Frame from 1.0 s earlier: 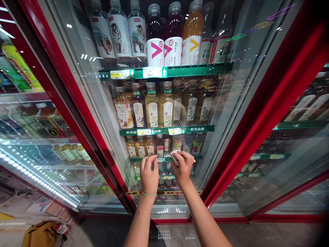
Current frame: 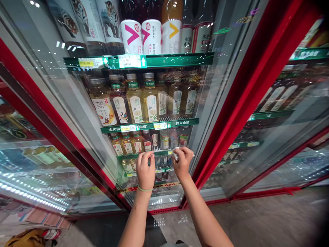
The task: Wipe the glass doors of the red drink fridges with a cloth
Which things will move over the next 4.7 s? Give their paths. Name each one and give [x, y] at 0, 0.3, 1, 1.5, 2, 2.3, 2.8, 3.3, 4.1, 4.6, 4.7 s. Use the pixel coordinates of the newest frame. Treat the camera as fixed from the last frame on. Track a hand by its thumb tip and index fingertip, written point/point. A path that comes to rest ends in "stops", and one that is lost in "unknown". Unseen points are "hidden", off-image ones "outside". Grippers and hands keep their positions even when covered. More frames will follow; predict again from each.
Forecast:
white cloth: [176, 153] [183, 153] [201, 154] [204, 150] [201, 160] [199, 158] [174, 160] [148, 157] [119, 161] [110, 162] [111, 164]
left hand: [153, 156]/[154, 153] [159, 155]/[161, 152] [168, 155]/[169, 152] [168, 154]/[169, 152] [169, 156]/[170, 153] [169, 160]/[170, 158] [147, 164]/[148, 161] [117, 164]/[119, 159] [102, 166]/[106, 161] [94, 165]/[98, 160] [93, 165]/[98, 161]
right hand: [175, 154]/[172, 150] [181, 154]/[178, 150] [190, 155]/[191, 149] [193, 156]/[192, 150] [193, 161]/[192, 154] [194, 159]/[193, 154] [174, 162]/[169, 159] [148, 161]/[144, 157] [120, 165]/[116, 160] [113, 167]/[104, 163] [113, 168]/[103, 165]

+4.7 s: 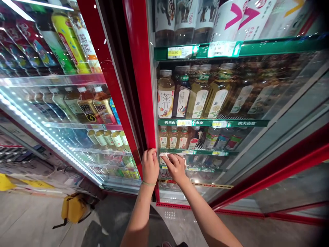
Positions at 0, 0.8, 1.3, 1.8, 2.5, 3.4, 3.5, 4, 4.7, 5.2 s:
white cloth: [167, 156] [169, 153] [182, 153] [216, 157] [264, 163] [263, 162] [261, 166] [261, 162] [247, 156] [245, 161]
left hand: [154, 154]/[157, 151] [153, 156]/[156, 151] [158, 157]/[160, 152] [185, 159]/[188, 154] [225, 157]/[224, 154] [225, 157]/[221, 155] [224, 157]/[221, 155] [222, 157]/[221, 155] [218, 157]/[218, 153] [210, 157]/[207, 154]
right hand: [167, 159]/[160, 155] [169, 158]/[164, 154] [184, 160]/[181, 154] [210, 162]/[208, 155] [260, 165]/[263, 161] [260, 168]/[263, 161] [259, 169]/[263, 161] [258, 167]/[260, 161] [247, 165]/[247, 157] [240, 166]/[237, 159]

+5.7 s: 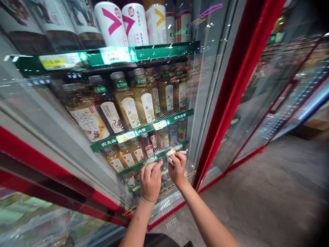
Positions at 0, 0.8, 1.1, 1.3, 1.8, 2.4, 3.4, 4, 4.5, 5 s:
white cloth: [172, 155] [197, 145] [196, 150] [203, 146] [203, 145] [205, 152] [202, 149] [206, 149] [195, 150] [207, 147]
left hand: [158, 166]/[162, 162] [177, 155]/[175, 154] [177, 159]/[176, 155] [178, 160]/[178, 154] [181, 162]/[185, 155] [185, 160]/[192, 159] [182, 165]/[185, 158] [178, 164]/[179, 157] [179, 165]/[184, 158] [180, 165]/[184, 159]
right hand: [174, 157]/[171, 154] [200, 150]/[195, 147] [193, 158]/[189, 151] [197, 154]/[200, 146] [197, 152]/[199, 149] [197, 153]/[204, 154] [193, 152]/[193, 147] [197, 153]/[195, 146] [196, 153]/[191, 147] [206, 155]/[205, 143]

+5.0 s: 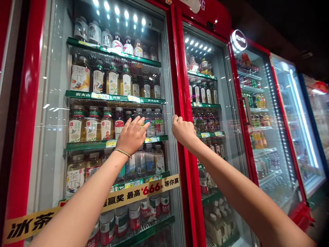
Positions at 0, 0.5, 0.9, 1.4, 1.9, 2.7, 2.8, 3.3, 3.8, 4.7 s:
white cloth: [175, 118] [170, 117] [163, 122] [159, 120] [161, 117] [163, 122] [167, 118] [154, 119] [147, 117] [140, 119]
left hand: [145, 132]/[149, 123] [144, 133]/[150, 123] [144, 132]/[149, 122] [143, 132]/[145, 121] [143, 131]/[145, 120] [142, 131]/[145, 121] [143, 131]/[145, 121] [139, 128]/[140, 118] [124, 134]/[132, 124] [118, 130]/[124, 121]
right hand: [176, 127]/[174, 117] [173, 127]/[169, 117] [168, 130]/[163, 119] [161, 128]/[157, 118] [163, 128]/[159, 117] [168, 130]/[165, 119] [168, 129]/[166, 117] [159, 128]/[154, 117] [153, 127]/[147, 116] [145, 127]/[135, 119]

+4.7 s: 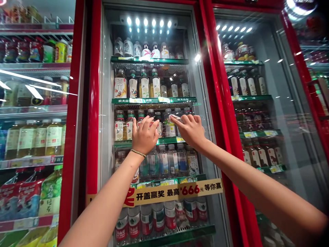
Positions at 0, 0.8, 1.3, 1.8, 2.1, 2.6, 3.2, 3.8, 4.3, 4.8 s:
white cloth: [175, 118] [169, 112] [162, 121] [163, 116] [159, 116] [157, 118] [149, 114] [138, 120] [125, 129] [114, 126]
left hand: [156, 129]/[160, 121] [150, 132]/[158, 123] [146, 129]/[150, 121] [143, 131]/[148, 125] [142, 132]/[144, 122] [140, 134]/[140, 123] [132, 132]/[135, 126] [109, 137]/[112, 129] [105, 140]/[113, 134] [105, 142]/[113, 137]
right hand: [180, 126]/[169, 118] [176, 121]/[165, 114] [167, 126]/[157, 120] [166, 125]/[158, 118] [163, 124]/[155, 119] [158, 124]/[152, 121] [152, 123]/[144, 118] [142, 126]/[133, 121] [133, 130]/[123, 128] [123, 127]/[115, 124]

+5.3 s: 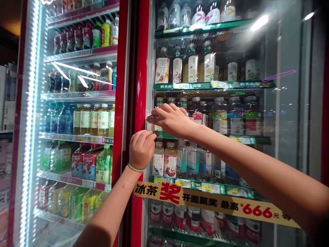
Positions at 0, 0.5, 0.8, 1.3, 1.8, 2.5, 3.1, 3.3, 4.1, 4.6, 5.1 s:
white cloth: [153, 119] [148, 121] [150, 127] [158, 127] [178, 123] [210, 128] [246, 122] [250, 125] [272, 128] [279, 133] [318, 132]
left hand: [151, 138]/[158, 135] [146, 143]/[154, 142] [145, 143]/[153, 143] [142, 143]/[150, 140] [150, 142]/[157, 138] [191, 139]/[197, 136] [210, 136]/[217, 133] [213, 138]/[220, 134] [217, 145]/[228, 137] [218, 147]/[234, 138] [218, 147]/[231, 138]
right hand: [158, 119]/[148, 116] [155, 122]/[146, 119] [155, 131]/[146, 128] [163, 134]/[153, 128] [181, 133]/[170, 125] [215, 134]/[205, 125] [250, 134]/[237, 122] [255, 137]/[242, 124] [276, 142]/[270, 124] [285, 147]/[284, 125] [313, 150]/[311, 126]

